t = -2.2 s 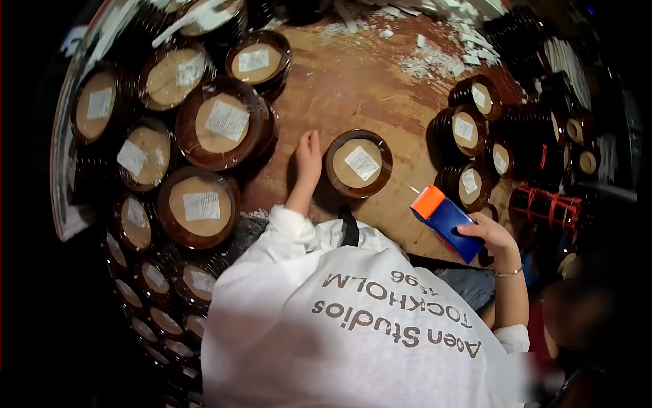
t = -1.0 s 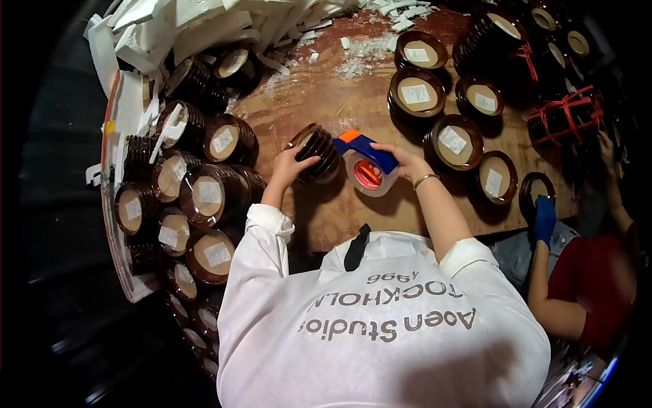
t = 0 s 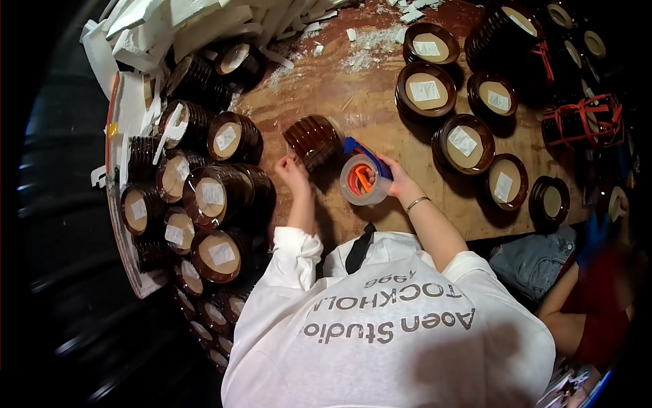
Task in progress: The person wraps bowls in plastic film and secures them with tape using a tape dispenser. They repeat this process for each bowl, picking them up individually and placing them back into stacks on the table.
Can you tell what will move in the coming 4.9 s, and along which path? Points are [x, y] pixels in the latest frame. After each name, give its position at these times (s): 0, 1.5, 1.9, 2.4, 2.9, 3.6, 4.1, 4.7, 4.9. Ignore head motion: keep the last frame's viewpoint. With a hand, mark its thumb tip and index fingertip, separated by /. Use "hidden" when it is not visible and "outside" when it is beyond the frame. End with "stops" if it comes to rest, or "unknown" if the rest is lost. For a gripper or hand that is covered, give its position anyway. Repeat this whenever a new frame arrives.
blue and orange tape dispenser: [365, 173] [362, 146] [362, 143] [353, 161] [360, 190] [372, 198] [401, 205] [397, 189] [410, 182]
stack of brown bowls with label: [313, 144] [316, 133] [315, 129] [319, 134] [339, 156] stops
left hand: [288, 155]/[286, 152] [295, 125]/[301, 107] [292, 126]/[297, 96] [306, 137]/[307, 150] [345, 197]/[333, 182] unknown
right hand: [379, 153]/[367, 162] [379, 127]/[366, 135] [380, 125]/[368, 132] [365, 145]/[349, 157] [363, 178]/[357, 195] [375, 192]/[372, 206] [398, 201]/[402, 211] [388, 179]/[390, 187] [398, 190]/[407, 184]

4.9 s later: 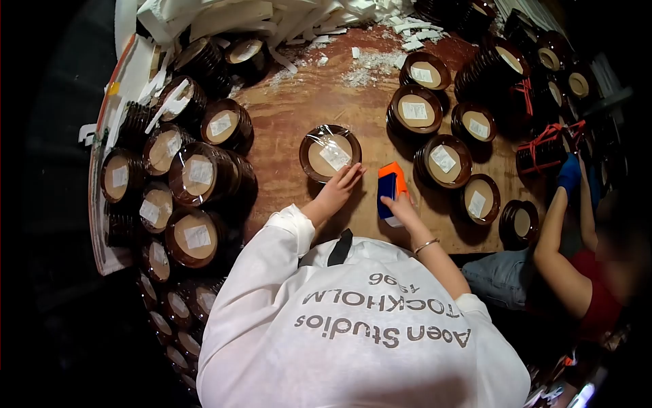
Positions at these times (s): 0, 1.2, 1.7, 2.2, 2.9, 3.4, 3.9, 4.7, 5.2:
stack of brown bowls with label: [330, 154] [323, 152] [237, 75] [207, 98] [202, 116] [208, 117] stops
stack of brown bowls with label: [415, 111] [415, 111] [415, 111] [415, 111] [415, 111] [415, 111] [418, 108] [413, 96] [371, 95]
left hand: [349, 196]/[355, 181] [310, 159]/[309, 161] [227, 132]/[239, 129] [232, 132]/[235, 126] [242, 132]/[248, 130] [320, 136]/[318, 137] [401, 108]/[392, 109] [395, 79]/[403, 92] [341, 107]/[355, 112]
right hand: [380, 197]/[388, 194] [338, 154]/[338, 155] [254, 71]/[252, 78] [218, 89]/[224, 97] [203, 106]/[229, 106] [360, 156]/[363, 161] [419, 121]/[408, 144] [411, 124]/[409, 131] [379, 136]/[378, 138]

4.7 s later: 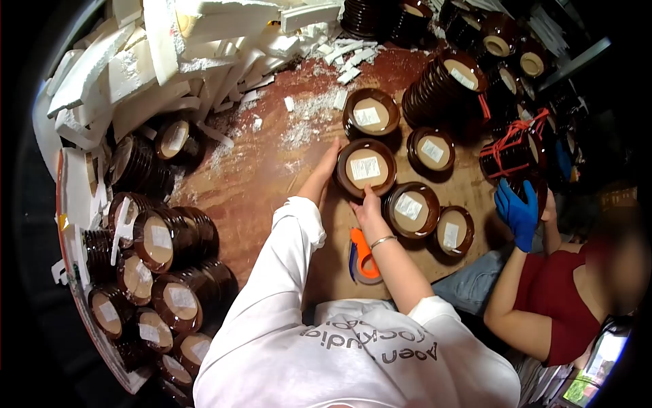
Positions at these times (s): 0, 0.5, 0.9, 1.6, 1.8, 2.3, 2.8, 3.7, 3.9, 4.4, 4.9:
blue and orange tape dispenser: [364, 257] [364, 257] [364, 257] [364, 250] [363, 251] [339, 301] [324, 305] [331, 331] [331, 331] [332, 337] [412, 340]
stack of brown bowls with label: [366, 168] [328, 191] [286, 260] stops
left hand: [339, 138]/[352, 146] [290, 184]/[305, 181] [256, 272]/[269, 257] [255, 314]/[256, 300] [263, 320]/[262, 306] [329, 335]/[332, 326] [319, 351]/[325, 337] [309, 338]/[307, 342] [306, 336]/[307, 340] [296, 338]/[291, 341] [148, 382]/[157, 375]
right hand: [368, 182]/[366, 184] [338, 203]/[337, 202] [303, 258]/[305, 252] [346, 273]/[365, 261] [349, 273]/[361, 264] [349, 334]/[344, 317] [333, 345]/[329, 320] [343, 367]/[338, 346] [346, 367]/[336, 343] [350, 377]/[332, 346] [428, 374]/[416, 354]

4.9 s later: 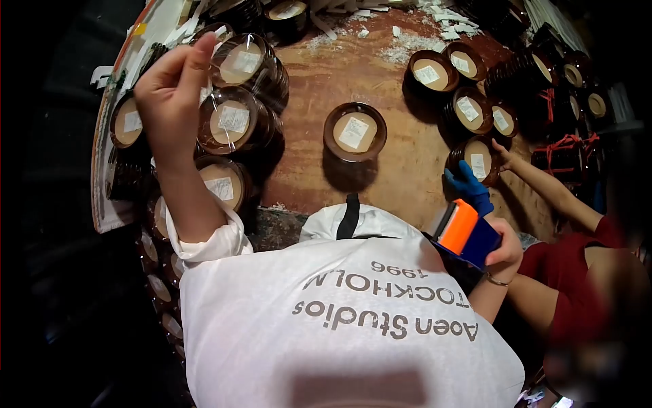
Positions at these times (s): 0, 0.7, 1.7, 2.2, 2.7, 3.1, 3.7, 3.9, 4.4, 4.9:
blue and orange tape dispenser: [466, 235] [519, 91] [399, 50] [422, 69] [434, 126] [427, 159] [437, 189] [423, 183] [427, 194] [386, 172]
left hand: [213, 38]/[218, 60] [303, 100]/[306, 117] [330, 127]/[326, 141] [327, 123]/[333, 123] [356, 167]/[348, 123] [369, 167]/[377, 127] unknown
right hand: [488, 262]/[473, 242] [542, 87]/[526, 73] [386, 30]/[399, 25] [418, 55]/[429, 46] [439, 117]/[449, 120] [433, 155]/[438, 163] [438, 189]/[444, 196] [420, 178]/[427, 186] [427, 191]/[431, 200] [378, 160]/[387, 161]

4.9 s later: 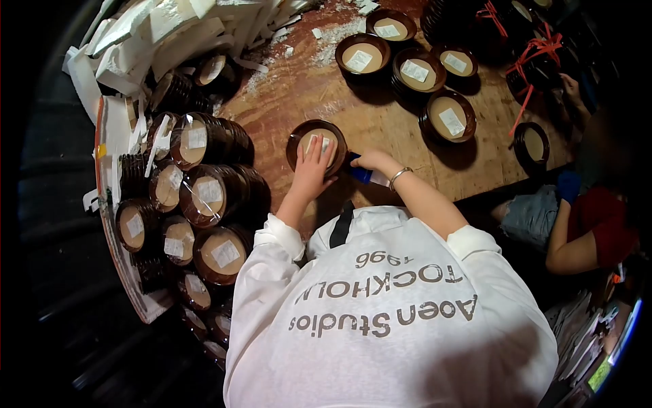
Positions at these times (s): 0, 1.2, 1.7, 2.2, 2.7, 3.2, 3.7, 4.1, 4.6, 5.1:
blue and orange tape dispenser: [365, 171] [409, 159] [389, 147] [347, 144] [352, 170] [374, 169] [546, 125] [314, 34] [324, 57] [337, 81]
left hand: [334, 178]/[335, 143] [330, 128]/[319, 106] [285, 138]/[300, 142] [315, 179]/[320, 186] [319, 142]/[313, 158] [259, 118]/[266, 134] [213, 134]/[225, 142] [269, 154]/[276, 163] [302, 156]/[304, 164] [309, 155]/[308, 161]
right hand: [351, 165]/[361, 161] [416, 150]/[411, 160] [403, 136]/[395, 151] [367, 148]/[353, 148] [365, 195]/[355, 171] [409, 198]/[386, 180] [586, 146]/[557, 104] [298, 18]/[321, 5] [309, 50]/[333, 33] [329, 76]/[352, 68]

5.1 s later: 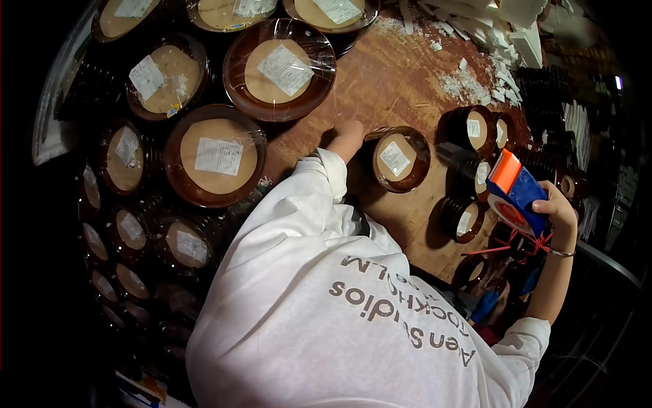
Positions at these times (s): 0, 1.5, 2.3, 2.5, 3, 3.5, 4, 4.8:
blue and orange tape dispenser: [517, 194] [448, 225] [427, 222] [437, 216] [438, 177] [412, 181] [413, 173] [447, 186]
stack of brown bowls with label: [399, 159] [399, 159] [398, 156] [407, 146] [415, 128] [399, 105] [419, 121] [403, 98]
left hand: [364, 131]/[354, 132] [400, 196]/[432, 185] [383, 188]/[403, 175] [396, 177]/[411, 160] [423, 135]/[419, 114] [418, 91]/[401, 91] [411, 97]/[442, 94] [404, 90]/[389, 70]
right hand: [534, 206]/[524, 195] [453, 230]/[447, 229] [434, 227]/[424, 228] [447, 221]/[432, 216] [453, 176]/[437, 178] [431, 175]/[418, 175] [430, 169]/[420, 169] [464, 184]/[451, 181]

